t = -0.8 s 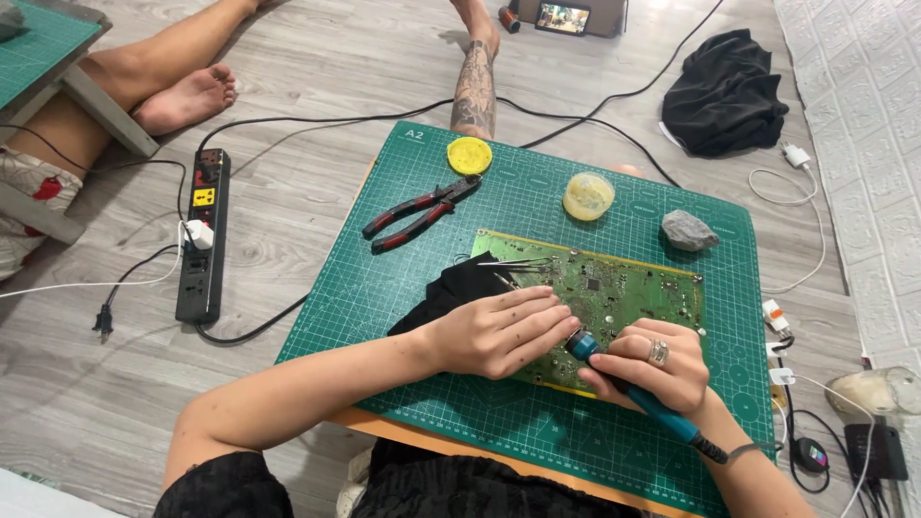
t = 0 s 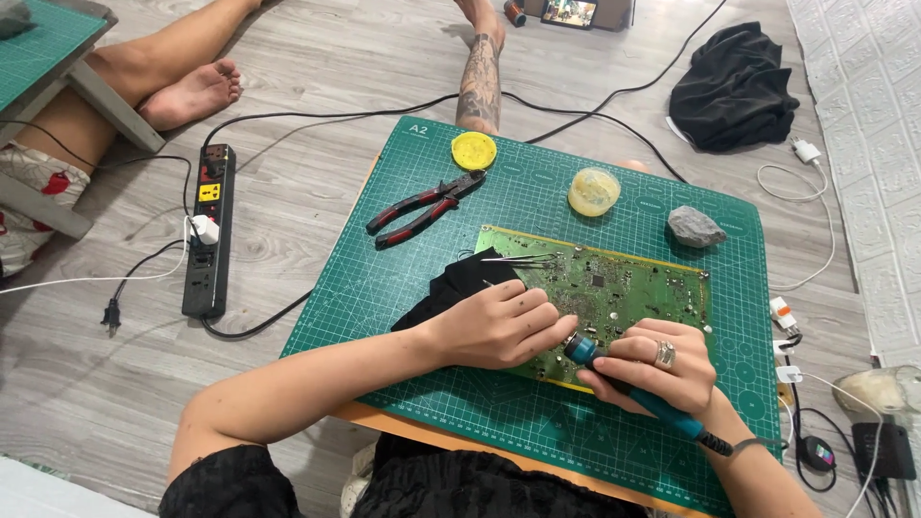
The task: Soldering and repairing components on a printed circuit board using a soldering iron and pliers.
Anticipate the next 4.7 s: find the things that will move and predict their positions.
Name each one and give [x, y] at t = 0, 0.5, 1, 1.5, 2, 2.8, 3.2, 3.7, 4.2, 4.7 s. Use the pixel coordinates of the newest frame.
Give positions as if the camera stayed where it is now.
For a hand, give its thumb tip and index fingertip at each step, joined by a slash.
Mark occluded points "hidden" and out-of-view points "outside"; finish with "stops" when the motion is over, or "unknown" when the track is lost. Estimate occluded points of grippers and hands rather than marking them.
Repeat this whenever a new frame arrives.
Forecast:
teal-handled soldering iron: [586, 351] [585, 354] [648, 320] [652, 309] [659, 307] [673, 277] [693, 281] [703, 265] [688, 259] [701, 267]
left hand: [558, 333]/[569, 314] [563, 334]/[566, 311] [540, 309]/[557, 289] [536, 294]/[544, 278] [541, 295]/[536, 284] [519, 286]/[513, 280] [523, 290]/[510, 287] [535, 278]/[525, 277] [527, 267]/[539, 252] [530, 256]/[551, 245]
right hand: [585, 368]/[596, 364] [586, 370]/[598, 369] [673, 306]/[681, 311] [683, 295]/[689, 304] [692, 289]/[697, 296] [705, 258]/[703, 263] [726, 248]/[721, 266] [760, 226]/[731, 250] [745, 208]/[719, 222] [767, 221]/[733, 235]

